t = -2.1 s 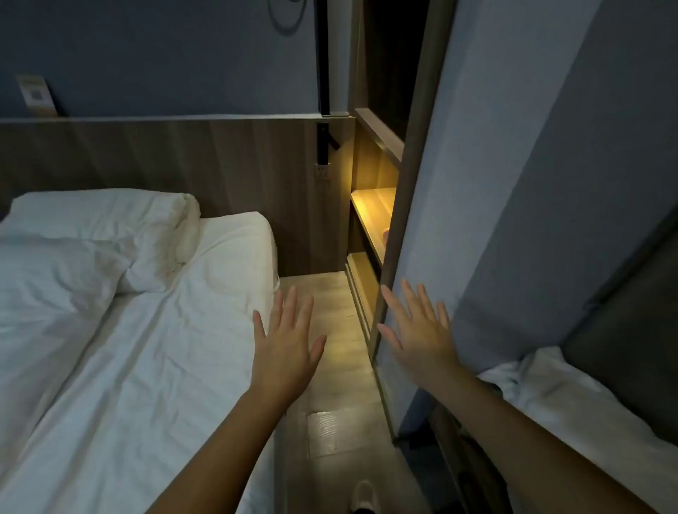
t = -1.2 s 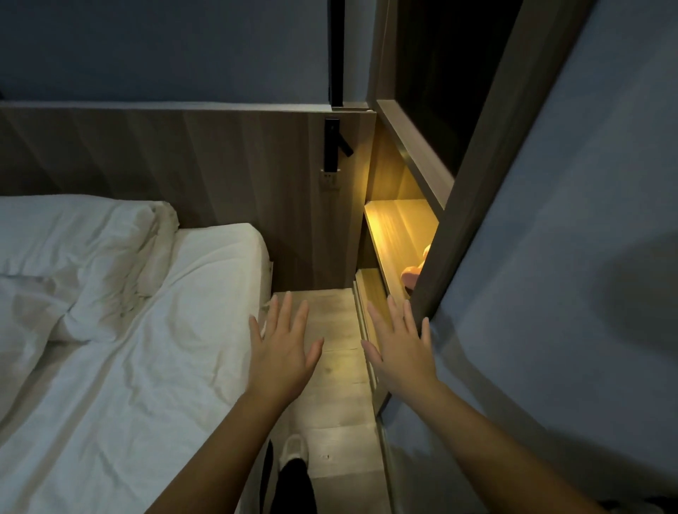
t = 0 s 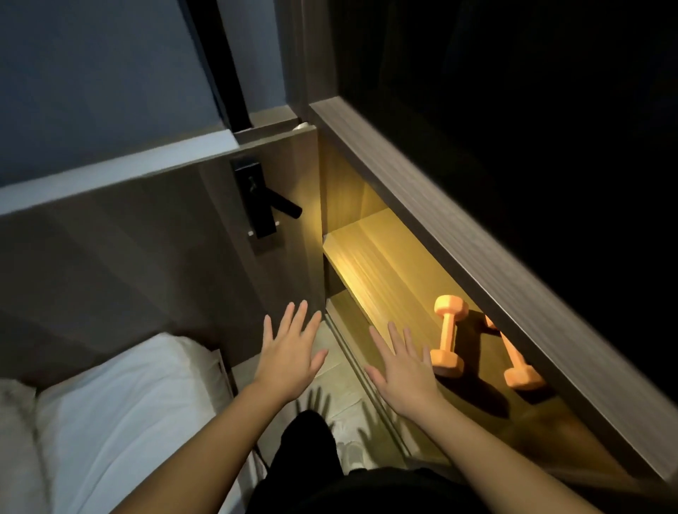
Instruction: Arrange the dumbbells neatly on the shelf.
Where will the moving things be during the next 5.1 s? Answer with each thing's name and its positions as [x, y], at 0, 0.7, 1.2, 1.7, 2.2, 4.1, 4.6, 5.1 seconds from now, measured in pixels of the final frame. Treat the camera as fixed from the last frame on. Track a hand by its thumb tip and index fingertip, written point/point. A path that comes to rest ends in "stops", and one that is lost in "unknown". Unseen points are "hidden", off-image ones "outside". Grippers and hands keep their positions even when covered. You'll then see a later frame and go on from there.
orange dumbbell: [448, 335] [448, 335] [448, 335] [448, 335] [447, 332] [409, 290] [393, 263] [384, 239]
orange dumbbell: [514, 355] [514, 355] [514, 355] [514, 355] [511, 345] hidden hidden [427, 284]
left hand: [325, 343]/[318, 306] [323, 338]/[336, 314] [290, 372]/[306, 345] [361, 371]/[378, 347] [448, 373]/[470, 351] [394, 320]/[405, 294] [379, 289]/[390, 266] [376, 261]/[385, 239]
right hand: [365, 361]/[373, 323] [347, 354]/[369, 335] [324, 420]/[352, 407] [395, 396]/[424, 385] [495, 373]/[524, 362] unknown

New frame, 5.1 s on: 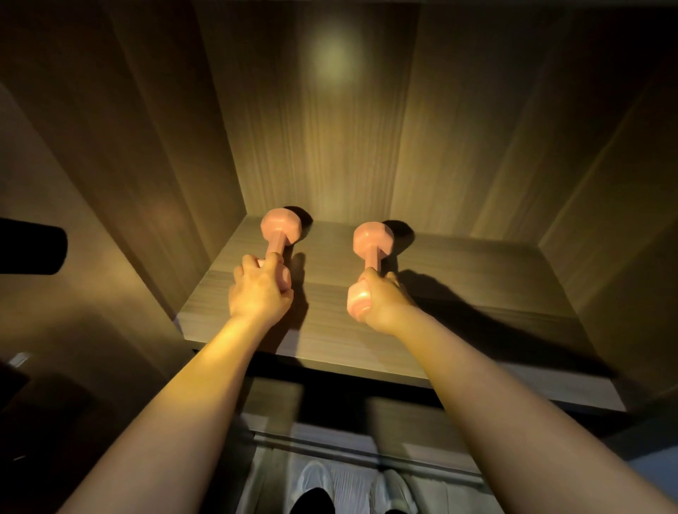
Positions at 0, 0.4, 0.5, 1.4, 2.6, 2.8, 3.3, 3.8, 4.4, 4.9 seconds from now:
orange dumbbell: [276, 249] [255, 234] [252, 232] [247, 225] [238, 228] stops
orange dumbbell: [371, 266] [357, 259] [354, 257] [341, 252] [289, 248] [286, 247] [279, 230] [280, 228] [279, 229] [277, 234]
left hand: [290, 288]/[279, 249] [270, 272]/[253, 234] [267, 269]/[248, 237] [247, 255]/[235, 221] [302, 295]/[293, 248] [306, 282]/[297, 255] [282, 269]/[278, 245] [282, 263]/[280, 238] [284, 266]/[277, 236] [323, 314]/[313, 279]
right hand: [351, 293]/[365, 283] [344, 288]/[355, 274] [342, 292]/[350, 272] [341, 298]/[334, 260] [345, 306]/[356, 278] [345, 306]/[356, 278] [345, 306]/[357, 277] [346, 306]/[357, 277] [344, 307]/[356, 278] [370, 318]/[377, 287]

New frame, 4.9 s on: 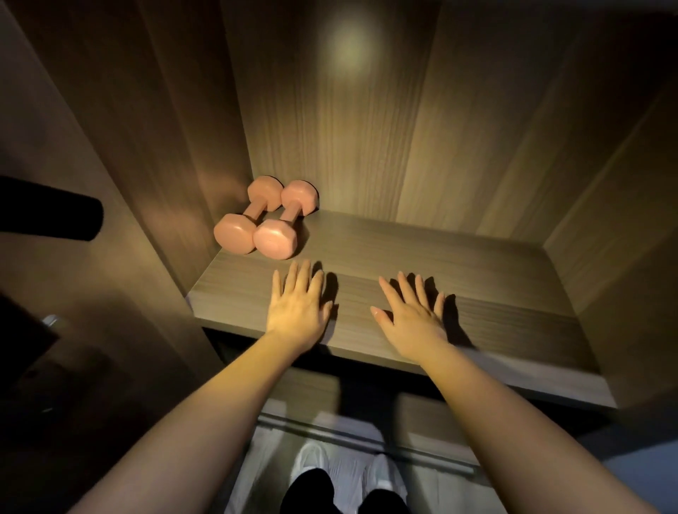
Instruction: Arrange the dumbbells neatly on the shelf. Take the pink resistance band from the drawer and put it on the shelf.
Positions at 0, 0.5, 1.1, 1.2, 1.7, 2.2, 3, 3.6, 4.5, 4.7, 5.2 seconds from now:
left hand: [328, 298]/[320, 264] [361, 339]/[347, 307] [496, 375]/[455, 325] [594, 380]/[533, 322] outside outside outside outside outside outside outside
right hand: [374, 304]/[382, 275] [406, 343]/[417, 313] [602, 401]/[583, 352] [674, 418]/[640, 367] outside unknown

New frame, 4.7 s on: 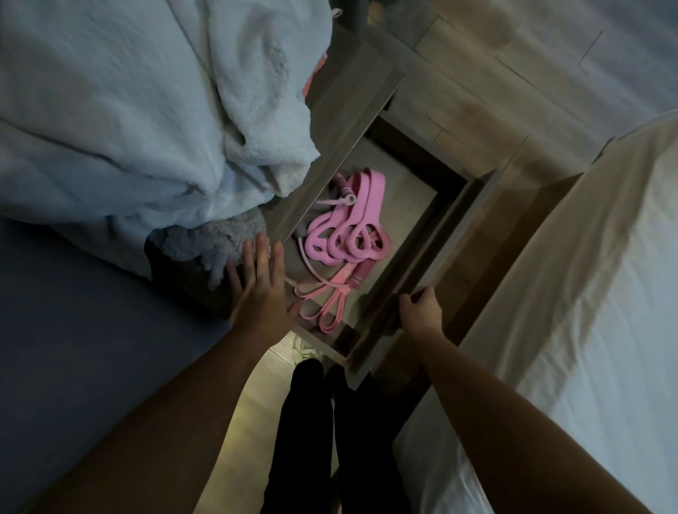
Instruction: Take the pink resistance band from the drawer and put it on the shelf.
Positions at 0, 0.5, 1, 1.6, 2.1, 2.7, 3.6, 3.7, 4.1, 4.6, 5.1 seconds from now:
pink resistance band: [339, 220] [339, 220] [364, 214] [376, 210] [457, 290] hidden hidden hidden hidden hidden hidden
pink resistance band: [369, 215] [369, 215] [389, 210] [402, 209] [504, 251] hidden hidden hidden hidden hidden outside
left hand: [298, 308]/[274, 249] [286, 305]/[275, 250] [344, 278]/[352, 253] [344, 282]/[347, 268] [362, 254]/[365, 243] unknown
right hand: [404, 295]/[408, 287] [414, 303]/[427, 284] [375, 274]/[373, 252] [382, 262]/[386, 257] [435, 224]/[427, 223] unknown

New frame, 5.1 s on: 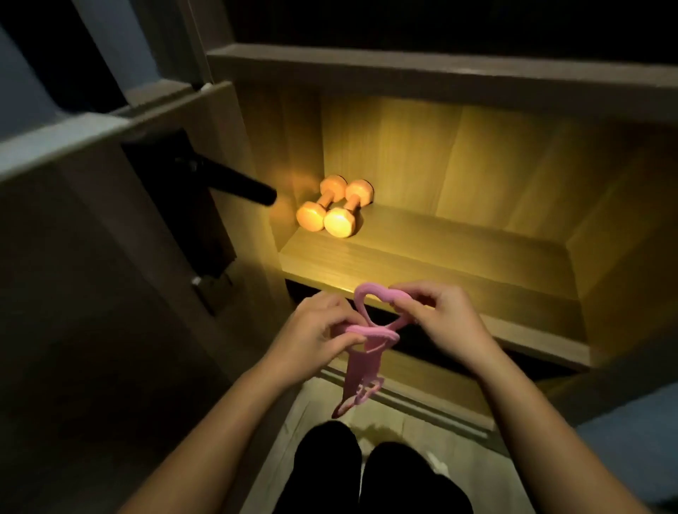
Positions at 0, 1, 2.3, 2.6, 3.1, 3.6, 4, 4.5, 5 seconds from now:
pink resistance band: [358, 369] [366, 423] [374, 368] [376, 347] [382, 331] [380, 336] [393, 331] [393, 342] [392, 333]
pink resistance band: [374, 344] [371, 424] [376, 371] [378, 350] [384, 332] [383, 337] [395, 334] [396, 345] [395, 335]
left hand: [367, 337]/[371, 326] [382, 333]/[387, 311] [393, 271]/[401, 300] [419, 334]/[407, 311] [390, 340]/[380, 318] [376, 359]/[370, 342] [367, 363]/[363, 351] [363, 370]/[358, 354] [362, 359]/[357, 350]
right hand: [392, 297]/[384, 291] [404, 350]/[398, 328] [415, 288]/[415, 295] [407, 256]/[412, 268] [430, 248]/[436, 262] [427, 252]/[434, 264] [489, 245]/[487, 261] [476, 259]/[476, 270] [484, 251]/[484, 263]

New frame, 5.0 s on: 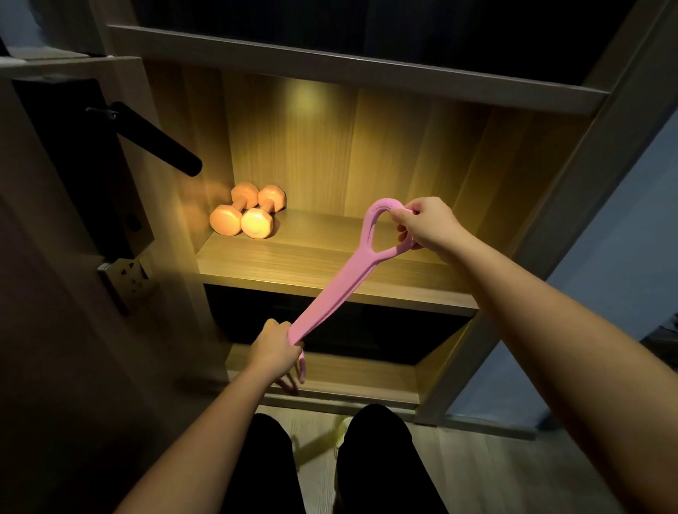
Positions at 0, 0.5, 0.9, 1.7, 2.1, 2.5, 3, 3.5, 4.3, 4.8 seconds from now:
pink resistance band: [326, 301] [333, 307] [340, 305] [339, 312] [333, 328] [336, 332] [328, 370] [327, 375] [317, 366] [318, 371]
pink resistance band: [329, 303] [335, 309] [341, 307] [339, 314] [333, 330] [336, 334] [328, 372] [327, 377] [318, 367] [318, 373]
left hand: [300, 339]/[294, 333] [300, 370]/[281, 361] [244, 347]/[252, 345] [234, 319]/[239, 323] [239, 316]/[245, 316] [224, 329]/[230, 331] [290, 323]/[298, 329] [319, 346]/[321, 350] [307, 359]/[317, 353] [317, 341]/[315, 320]
right hand: [393, 210]/[394, 222] [425, 230]/[424, 237] [440, 253]/[437, 263] [448, 289]/[439, 297] [432, 302]/[423, 307] [450, 320]/[443, 321] [384, 314]/[379, 320] [342, 335]/[343, 329] [326, 372]/[332, 330] [335, 341]/[331, 303]

